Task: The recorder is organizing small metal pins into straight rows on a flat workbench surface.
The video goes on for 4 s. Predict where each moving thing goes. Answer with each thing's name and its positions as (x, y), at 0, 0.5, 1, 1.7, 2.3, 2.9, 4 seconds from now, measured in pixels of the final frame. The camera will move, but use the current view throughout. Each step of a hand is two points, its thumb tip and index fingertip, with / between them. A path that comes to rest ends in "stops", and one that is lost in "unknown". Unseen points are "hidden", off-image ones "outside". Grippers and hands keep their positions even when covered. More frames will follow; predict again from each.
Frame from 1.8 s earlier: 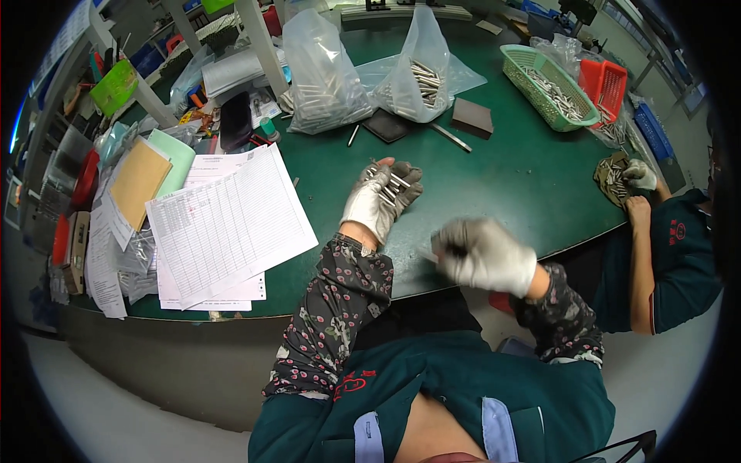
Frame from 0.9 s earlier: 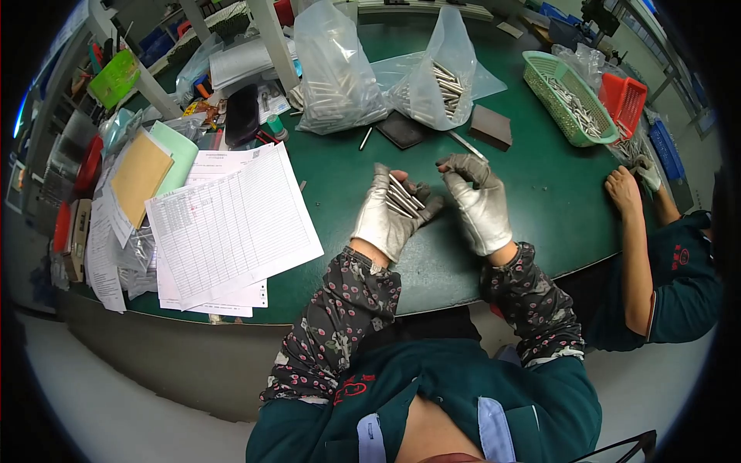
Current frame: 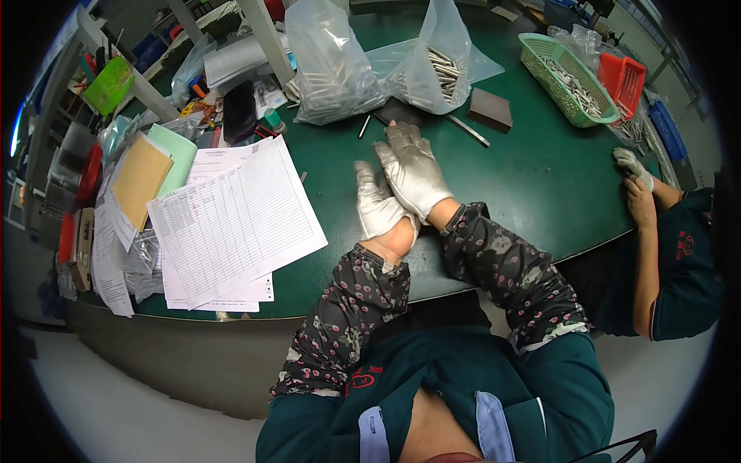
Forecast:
first handful of metal pins: (402, 187) (403, 189) (388, 181) (371, 185) (421, 59) hidden hidden
clear plastic bag of pins: (435, 65) (435, 65) (435, 65) (435, 65) (435, 65) (417, 67) (427, 51)
left hand: (358, 161)/(392, 139) (349, 171)/(400, 149) (330, 170)/(378, 142) (344, 173)/(371, 153) (388, 34)/(416, 33) (383, 44)/(374, 34) (370, 24)/(366, 16)
right hand: (372, 149)/(387, 126) (444, 110)/(415, 108) (437, 147)/(413, 136) (386, 186)/(375, 143) (478, 71)/(463, 58) (475, 63)/(471, 58) (473, 23)/(468, 17)

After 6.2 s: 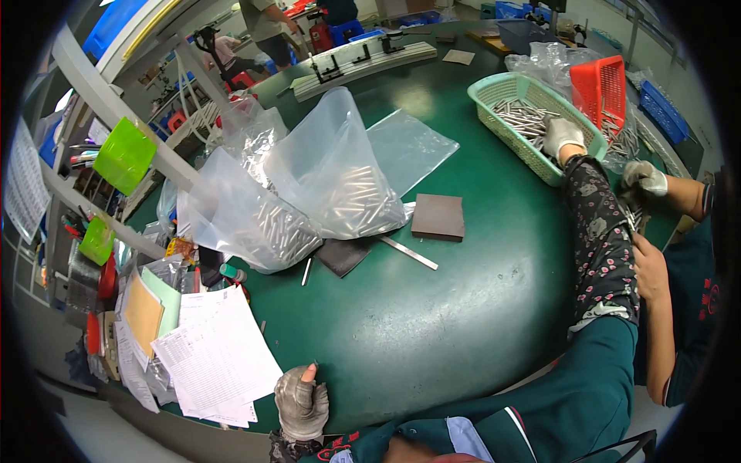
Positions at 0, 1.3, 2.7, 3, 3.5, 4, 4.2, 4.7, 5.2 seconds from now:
second handful of metal pins: hidden (374, 339) (386, 346) (387, 343) (386, 336) (393, 353) (385, 343) (379, 335) (389, 336)
right hand: (549, 135)/(548, 127) (365, 336)/(365, 322) (430, 363)/(429, 349) (429, 364)/(428, 353) (439, 356)/(442, 349) (419, 385)/(413, 360) (411, 390)/(395, 375) (434, 381)/(419, 367) (430, 383)/(421, 365)

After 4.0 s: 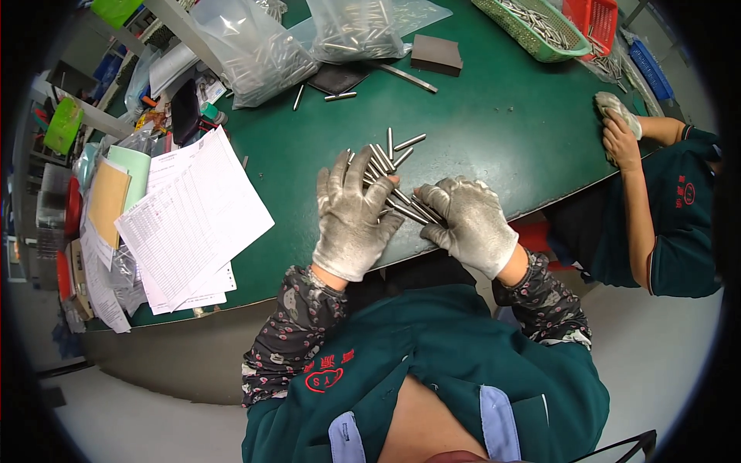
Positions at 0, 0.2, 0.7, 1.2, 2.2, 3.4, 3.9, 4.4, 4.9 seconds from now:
second handful of metal pins: (396, 188) (386, 176) (377, 163) (392, 163) (377, 181) (372, 176) (380, 176) (376, 181) (363, 182)
left hand: (398, 215)/(399, 189) (387, 217)/(388, 190) (386, 217)/(389, 179) (391, 197)/(387, 177) (384, 222)/(365, 178) (363, 222)/(352, 221) (383, 223)/(369, 196) (366, 227)/(356, 179) (424, 226)/(417, 182)
right hand: (427, 230)/(420, 196) (418, 239)/(399, 217) (444, 225)/(427, 206) (439, 228)/(429, 203) (400, 217)/(396, 174) (437, 158)/(428, 150) (441, 161)/(429, 149) (472, 164)/(468, 159) (460, 188)/(460, 183)

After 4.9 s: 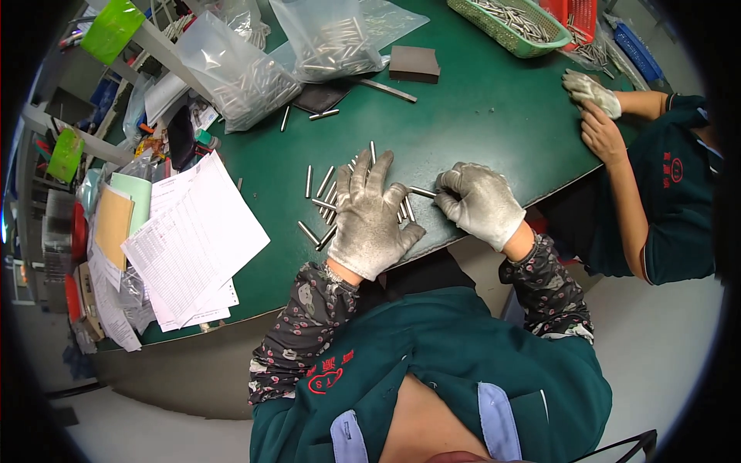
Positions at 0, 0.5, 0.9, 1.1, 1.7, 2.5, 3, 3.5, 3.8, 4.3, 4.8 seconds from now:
second handful of metal pins: (347, 199) (370, 203) (366, 202) (366, 202) (353, 197) (353, 197) (353, 197) (353, 197) (353, 197) (358, 199) (353, 203)
single steel pin: hidden hidden (399, 189) (401, 189) (321, 143) (274, 117) stops
single steel pin: (324, 115) (324, 115) (324, 115) (324, 115) (324, 115) (334, 120) (335, 128) (336, 136) (384, 180) (426, 192) (417, 199)
left hand: (412, 232)/(401, 192) (420, 220)/(400, 176) (413, 210)/(387, 167) (414, 213)/(387, 170) (337, 160)/(307, 137) (330, 133)/(318, 122) (321, 139)/(312, 130) (325, 148)/(313, 147) (369, 194)/(358, 183) (351, 232)/(338, 204) (338, 254)/(324, 232)
right hand: (443, 194)/(443, 189) (399, 204)/(393, 203) (406, 199)/(389, 193) (408, 206)/(393, 193) (440, 173)/(434, 158) (435, 189)/(436, 180) (435, 192)/(433, 187) (424, 196)/(420, 187) (405, 197)/(401, 177) (434, 178)/(435, 173) (423, 179)/(417, 168)

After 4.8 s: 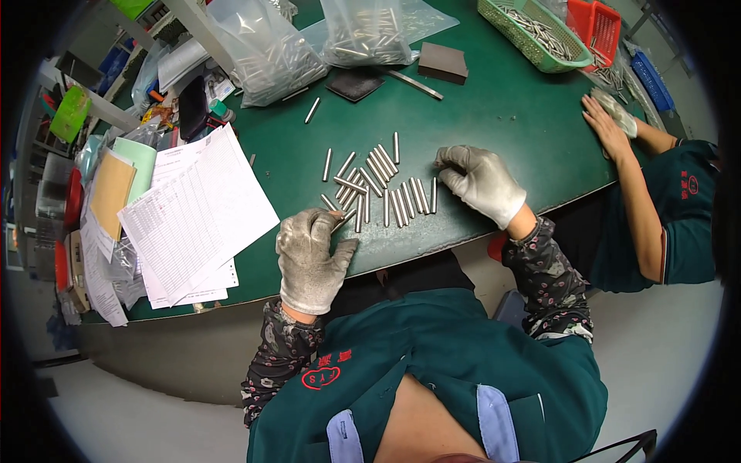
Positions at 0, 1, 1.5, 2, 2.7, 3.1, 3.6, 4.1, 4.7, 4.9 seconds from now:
second handful of metal pins: (374, 191) (383, 186) (384, 187) (389, 187) (370, 189) (378, 190) (387, 188) (394, 189) (398, 198) (401, 197)
left hand: (348, 242)/(337, 218) (400, 228)/(385, 207) (397, 228)/(382, 205) (402, 227)/(398, 185) (302, 135)/(280, 117) (342, 206)/(338, 176) (377, 208)/(364, 159) (378, 203)/(366, 158) (374, 207)/(381, 180) (369, 213)/(379, 188)
right hand: (443, 175)/(437, 164) (411, 196)/(415, 174) (403, 183)/(403, 174) (408, 180)/(407, 171) (411, 183)/(408, 175) (414, 149)/(399, 144) (445, 189)/(450, 189) (400, 155)/(375, 157) (470, 178)/(467, 170) (448, 203)/(451, 180)

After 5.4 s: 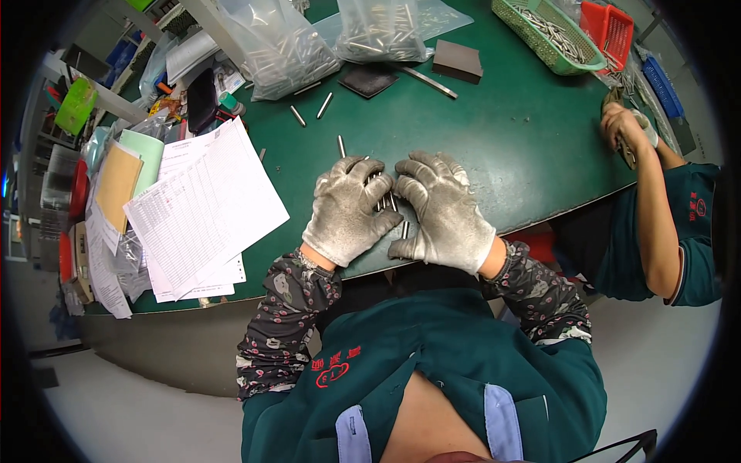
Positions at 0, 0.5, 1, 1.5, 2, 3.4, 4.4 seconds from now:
second handful of metal pins: (388, 199) (384, 212) (366, 205) (360, 206) (373, 206) (398, 207) (415, 209)
left hand: (390, 214)/(391, 183) (382, 239)/(387, 203) (363, 240)/(341, 204) (340, 241)/(329, 226) (363, 232)/(343, 224) (395, 251)/(381, 188) (424, 244)/(404, 201)
right hand: (397, 245)/(398, 179) (404, 257)/(403, 206) (392, 238)/(387, 193) (372, 235)/(363, 197) (397, 183)/(383, 182) (430, 196)/(419, 171) (443, 214)/(434, 179)

